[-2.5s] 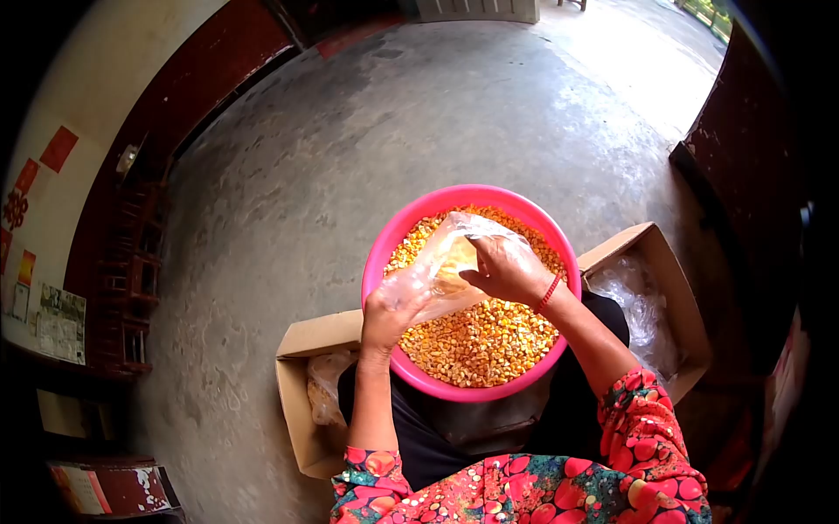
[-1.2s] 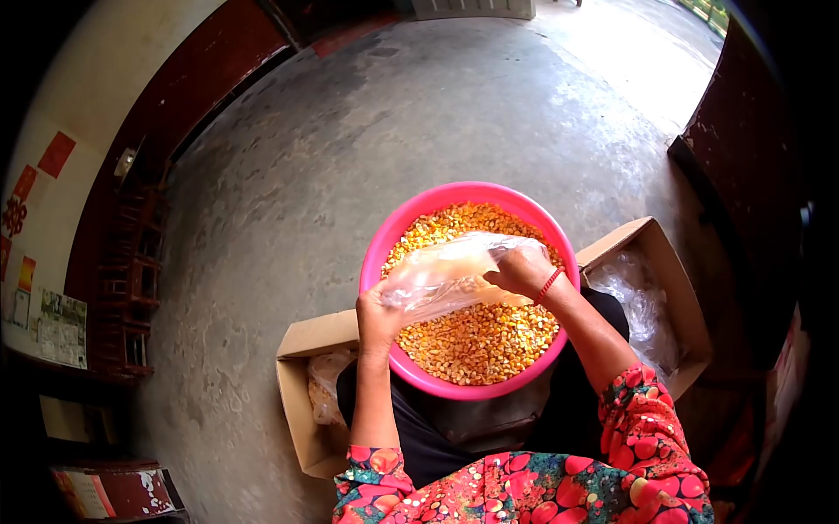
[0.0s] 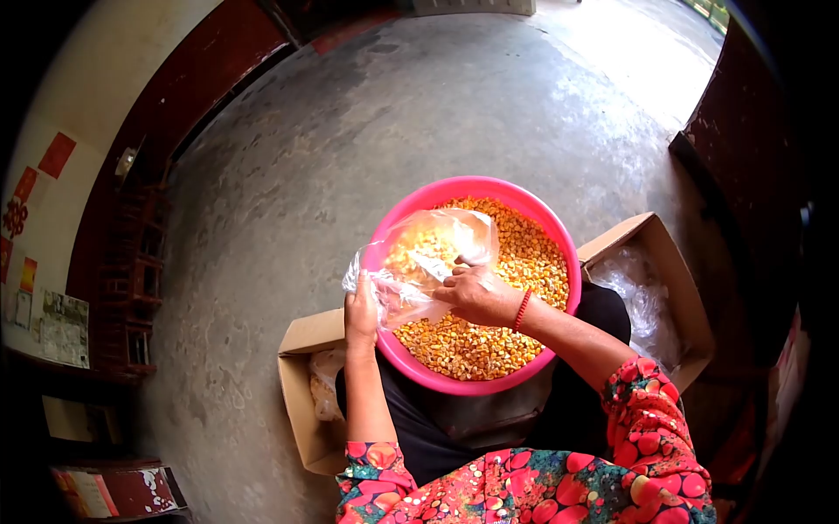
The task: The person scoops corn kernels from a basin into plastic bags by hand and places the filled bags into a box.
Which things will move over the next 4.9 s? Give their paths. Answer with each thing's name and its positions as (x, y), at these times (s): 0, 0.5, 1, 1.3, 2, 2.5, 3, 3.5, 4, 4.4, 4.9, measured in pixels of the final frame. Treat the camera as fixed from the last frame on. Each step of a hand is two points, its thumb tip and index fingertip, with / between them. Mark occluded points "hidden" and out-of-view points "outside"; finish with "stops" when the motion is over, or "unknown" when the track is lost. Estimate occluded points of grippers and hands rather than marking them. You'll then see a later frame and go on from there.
clear plastic bag: (422, 262) (437, 259) (424, 270) (426, 265) (414, 237) (423, 244) (461, 263) (445, 248) (445, 236) (447, 238) (443, 242)
left hand: (360, 268)/(387, 279) (390, 274)/(389, 263) (342, 271)/(348, 267) (384, 276)/(381, 266) (350, 262)/(370, 251) (361, 264)/(376, 262) (405, 273)/(422, 273) (383, 274)/(376, 246) (380, 279)/(373, 246) (397, 279)/(376, 234) (405, 266)/(383, 235)
right hand: (454, 310)/(443, 297) (451, 306)/(425, 302) (452, 299)/(453, 291) (466, 263)/(451, 241) (449, 291)/(437, 277) (449, 294)/(459, 293) (455, 244)/(446, 256) (472, 230)/(471, 193) (484, 243)/(466, 194) (448, 326)/(453, 323) (450, 322)/(456, 318)

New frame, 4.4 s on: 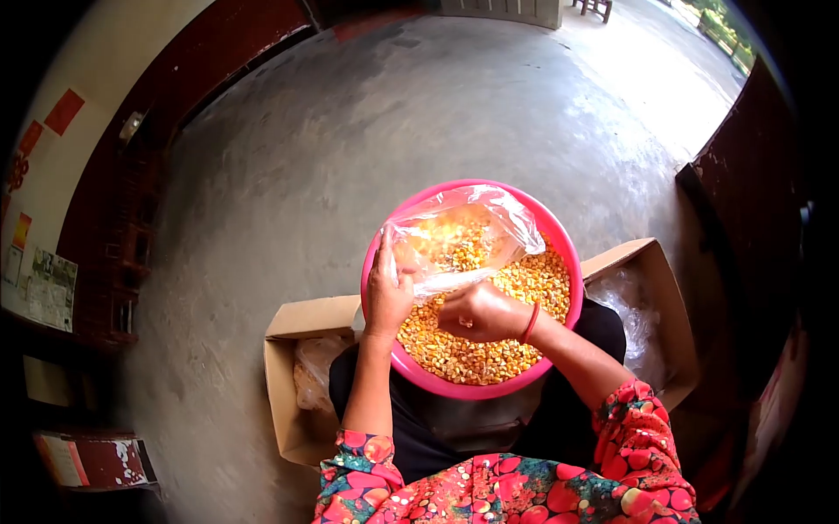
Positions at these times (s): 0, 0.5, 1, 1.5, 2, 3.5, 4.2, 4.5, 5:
clear plastic bag: (459, 238) (455, 242) (469, 241) (466, 257) (463, 254) (470, 251) (471, 254) (462, 249) (469, 250)
left hand: (403, 274)/(387, 225) (414, 261)/(396, 227) (429, 275)/(411, 232) (419, 282)/(431, 236) (413, 277)/(428, 240) (428, 284)/(429, 258) (432, 292)/(442, 244) (421, 282)/(423, 241) (421, 282)/(426, 243)
right hand: (451, 327)/(456, 325) (450, 324)/(457, 320) (443, 303)/(459, 315) (486, 227)/(475, 230) (463, 253)/(456, 270) (456, 279)/(461, 293) (483, 222)/(467, 225) (453, 269)/(451, 282) (439, 321)/(426, 311)

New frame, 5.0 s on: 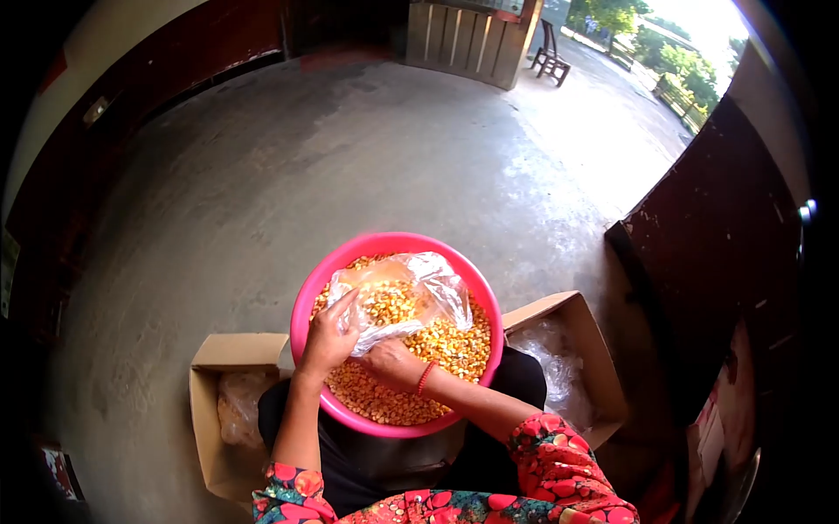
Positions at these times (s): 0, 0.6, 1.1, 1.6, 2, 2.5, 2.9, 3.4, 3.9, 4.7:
left hand: (349, 326)/(356, 289) (359, 330)/(361, 294) (362, 329)/(368, 298) (363, 336)/(373, 305) (361, 332)/(366, 296) (350, 324)/(355, 290) (347, 325)/(352, 291) (354, 327)/(361, 294) stops
right hand: (364, 363)/(352, 353) (360, 383)/(368, 377) (357, 374)/(360, 370) (393, 288)/(398, 310) (376, 307)/(365, 308) (364, 387)/(358, 382) (360, 384)/(362, 377) (354, 373)/(355, 363) (352, 366)/(373, 380) (366, 320)/(361, 319)

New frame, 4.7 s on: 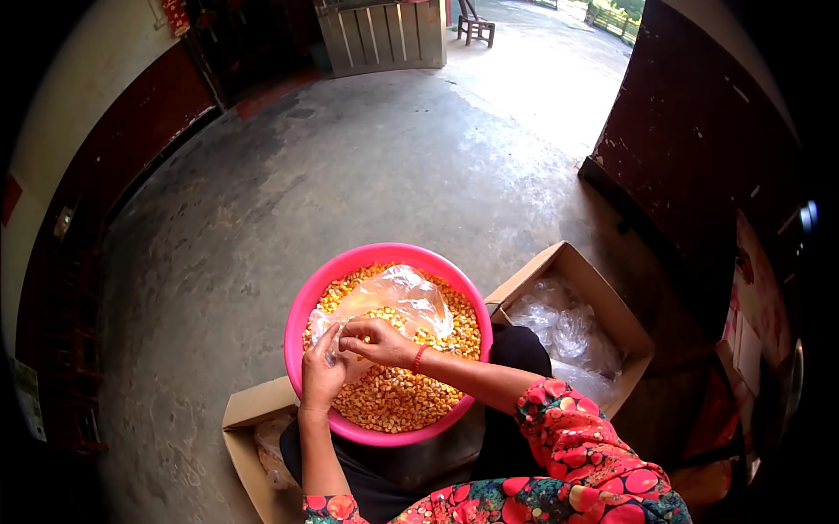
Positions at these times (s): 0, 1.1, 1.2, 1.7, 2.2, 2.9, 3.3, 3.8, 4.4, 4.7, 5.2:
right hand: (343, 343)/(340, 343) (358, 387)/(357, 380) (367, 391)/(370, 385) (340, 387)/(352, 389) (354, 324)/(362, 339) (352, 366)/(357, 370) (361, 399)/(351, 392) (364, 395)/(370, 390) (371, 300)/(372, 313) (357, 312)/(341, 315) (363, 400)/(349, 398)

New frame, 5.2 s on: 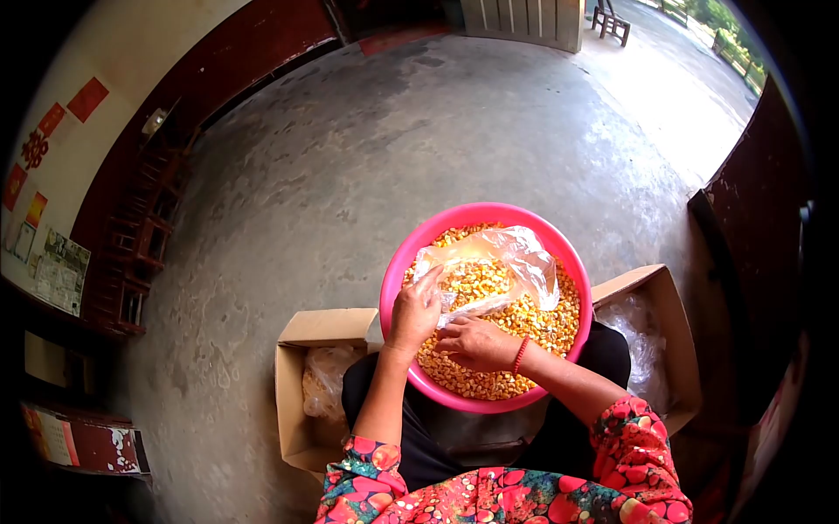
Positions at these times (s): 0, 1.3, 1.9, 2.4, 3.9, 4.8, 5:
right hand: (450, 356)/(437, 349) (479, 269)/(479, 287) (458, 317)/(456, 321) (450, 360)/(451, 356) (475, 264)/(459, 265) (449, 365)/(454, 357) (446, 357)/(455, 353)

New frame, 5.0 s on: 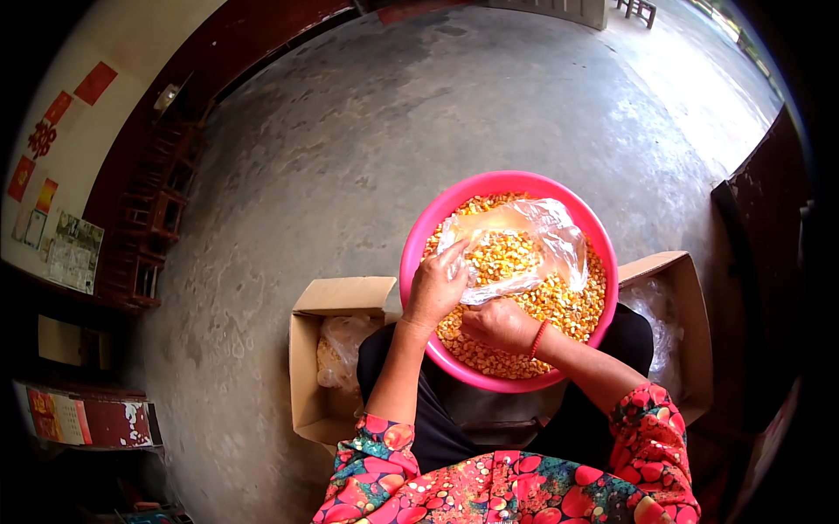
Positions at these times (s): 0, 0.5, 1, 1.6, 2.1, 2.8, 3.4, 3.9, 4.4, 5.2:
right hand: (467, 332)/(477, 327) (472, 319)/(480, 334) (509, 223)/(487, 222) (473, 334)/(467, 329) (473, 340)/(483, 333) (496, 263)/(497, 280) (530, 215)/(518, 226) (467, 338)/(462, 330) (461, 332)/(464, 327) (530, 217)/(528, 234)

